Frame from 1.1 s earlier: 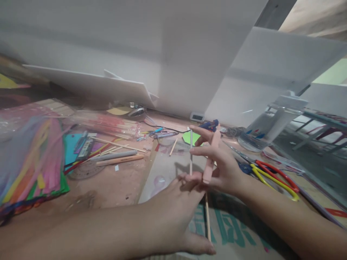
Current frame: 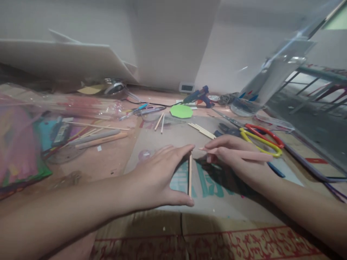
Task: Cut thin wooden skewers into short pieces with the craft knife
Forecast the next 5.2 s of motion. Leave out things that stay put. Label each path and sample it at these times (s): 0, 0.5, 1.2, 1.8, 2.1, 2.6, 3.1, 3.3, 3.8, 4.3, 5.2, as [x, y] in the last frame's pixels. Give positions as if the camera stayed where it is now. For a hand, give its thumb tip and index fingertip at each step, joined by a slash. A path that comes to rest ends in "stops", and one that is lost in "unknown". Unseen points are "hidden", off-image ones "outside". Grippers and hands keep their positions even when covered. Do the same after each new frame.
pink craft knife: [239, 154] [232, 154] [225, 163] [220, 167] [233, 153] [225, 160] [223, 159] [224, 163] [222, 158] [219, 153] [220, 153]
short tan skewer piece: [190, 174] [192, 181] [191, 181] [193, 185] [193, 183] stops
left hand: [192, 206]/[194, 148] [195, 219]/[197, 155] [194, 204]/[190, 183] [194, 207]/[193, 184] [192, 201]/[193, 184] stops
right hand: [212, 145]/[210, 150] [204, 150]/[210, 153] [201, 159]/[195, 158] [199, 165]/[190, 162] [208, 147]/[198, 154] [199, 160]/[210, 163] [197, 161]/[209, 166] [196, 164]/[208, 169] [196, 159]/[208, 164] [195, 152]/[205, 156] [196, 152]/[206, 157]

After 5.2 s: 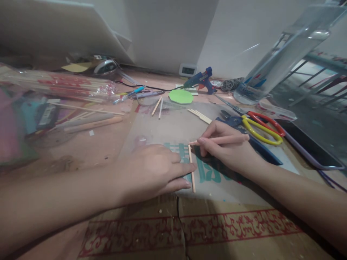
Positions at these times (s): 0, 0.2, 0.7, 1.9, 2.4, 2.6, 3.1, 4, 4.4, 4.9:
pink craft knife: [221, 140] [220, 141] [222, 143] [222, 141] [223, 141] [223, 145] [230, 169] [226, 173] [225, 173] [225, 170]
left hand: [188, 184]/[192, 171] [188, 184]/[193, 171] [188, 185]/[193, 172] [189, 184]/[194, 171] [188, 181]/[190, 171] [187, 181]/[187, 170] [185, 175]/[189, 169] [186, 174]/[189, 170] [185, 173]/[188, 169] [183, 174]/[191, 169]
right hand: [196, 138]/[206, 144] [194, 140]/[205, 145] [196, 140]/[206, 146] [198, 140]/[209, 146] [198, 138]/[209, 144] [196, 145]/[207, 152] [199, 178]/[214, 179] [197, 185]/[209, 186] [197, 187]/[210, 186] [197, 185]/[212, 183]

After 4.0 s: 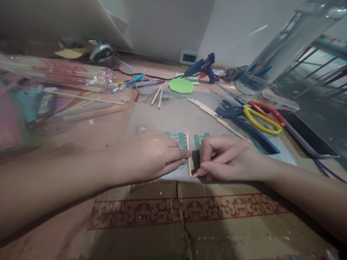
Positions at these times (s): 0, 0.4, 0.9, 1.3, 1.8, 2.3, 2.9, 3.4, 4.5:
pink craft knife: [223, 159] [223, 158] [223, 156] [224, 156] [224, 155] [223, 153] [223, 154] [223, 154] [238, 116]
left hand: [185, 161]/[188, 157] [184, 160]/[187, 157] [182, 161]/[190, 157] [183, 160]/[190, 156] [183, 160]/[189, 157] [183, 160]/[189, 157] [184, 160]/[190, 157] [183, 160]/[190, 157] [186, 162]/[191, 137]
right hand: [196, 170]/[207, 171] [196, 172]/[208, 170] [196, 169]/[210, 168] [197, 170]/[211, 169] [196, 168]/[210, 166] [195, 167]/[209, 164] [195, 166]/[209, 164] [194, 166]/[209, 163] [217, 108]/[223, 119]

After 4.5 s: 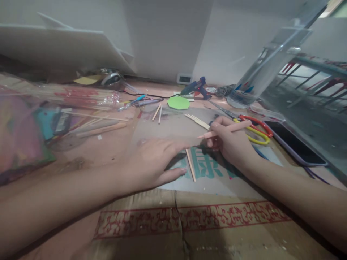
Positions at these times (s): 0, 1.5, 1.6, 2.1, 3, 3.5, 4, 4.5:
pink craft knife: [226, 130] [252, 108] [251, 110] [251, 115] [211, 148] [213, 149] [219, 141] [236, 143]
short tan skewer piece: [191, 165] [163, 115] stops
short pale yellow skewer piece: hidden hidden hidden [207, 123] [186, 164] [184, 165] [184, 162] [184, 162]
left hand: [184, 172]/[187, 149] [202, 132]/[205, 123] [202, 130]/[202, 125] [194, 124]/[190, 125] [185, 182]/[184, 139] [187, 181]/[190, 140] [185, 171]/[184, 155] [182, 163]/[185, 161]
right hand: [208, 124]/[214, 133] [237, 95]/[225, 106] [236, 97]/[225, 108] [238, 101]/[226, 108] [194, 153]/[192, 151] [198, 150]/[189, 149] [201, 138]/[203, 140] [205, 143]/[213, 146]

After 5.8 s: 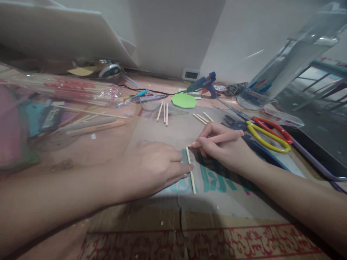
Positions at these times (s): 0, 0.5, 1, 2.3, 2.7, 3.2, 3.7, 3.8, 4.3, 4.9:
pink craft knife: [217, 139] [218, 140] [219, 143] [220, 146] [220, 148] [221, 153] [222, 157] [223, 156] [231, 163] [229, 165]
left hand: [186, 172]/[189, 169] [187, 173]/[189, 169] [186, 173]/[190, 169] [182, 157]/[189, 155] [182, 157]/[188, 158] stops
right hand: [198, 141]/[203, 149] [198, 142]/[203, 150] [198, 144]/[203, 150] [199, 147]/[206, 161] [198, 151]/[206, 160] [199, 158]/[206, 165] [198, 163]/[205, 169] [200, 158]/[202, 164] [197, 164]/[212, 162] [196, 168]/[212, 169]

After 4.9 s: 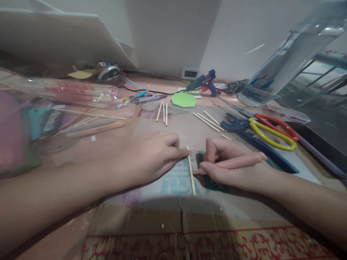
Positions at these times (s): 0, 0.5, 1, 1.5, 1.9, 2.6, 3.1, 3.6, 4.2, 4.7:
pink craft knife: [231, 164] [231, 168] [232, 169] [233, 172] [234, 175] [234, 180] [232, 171] stops
left hand: [182, 158]/[189, 157] [182, 158]/[188, 157] [181, 158]/[188, 156] [182, 158]/[188, 157] [182, 158]/[188, 158] [182, 159]/[186, 160] [182, 158]/[188, 156] [183, 157]/[188, 156] [182, 157]/[189, 154] [180, 156]/[188, 150]
right hand: [197, 168]/[213, 169] [196, 175]/[214, 173] [196, 175]/[213, 174] [197, 180]/[215, 176] [198, 189]/[217, 181] [196, 193]/[217, 185] [195, 180]/[214, 177] [196, 178]/[215, 175] [195, 183]/[217, 179] [195, 184]/[216, 179]

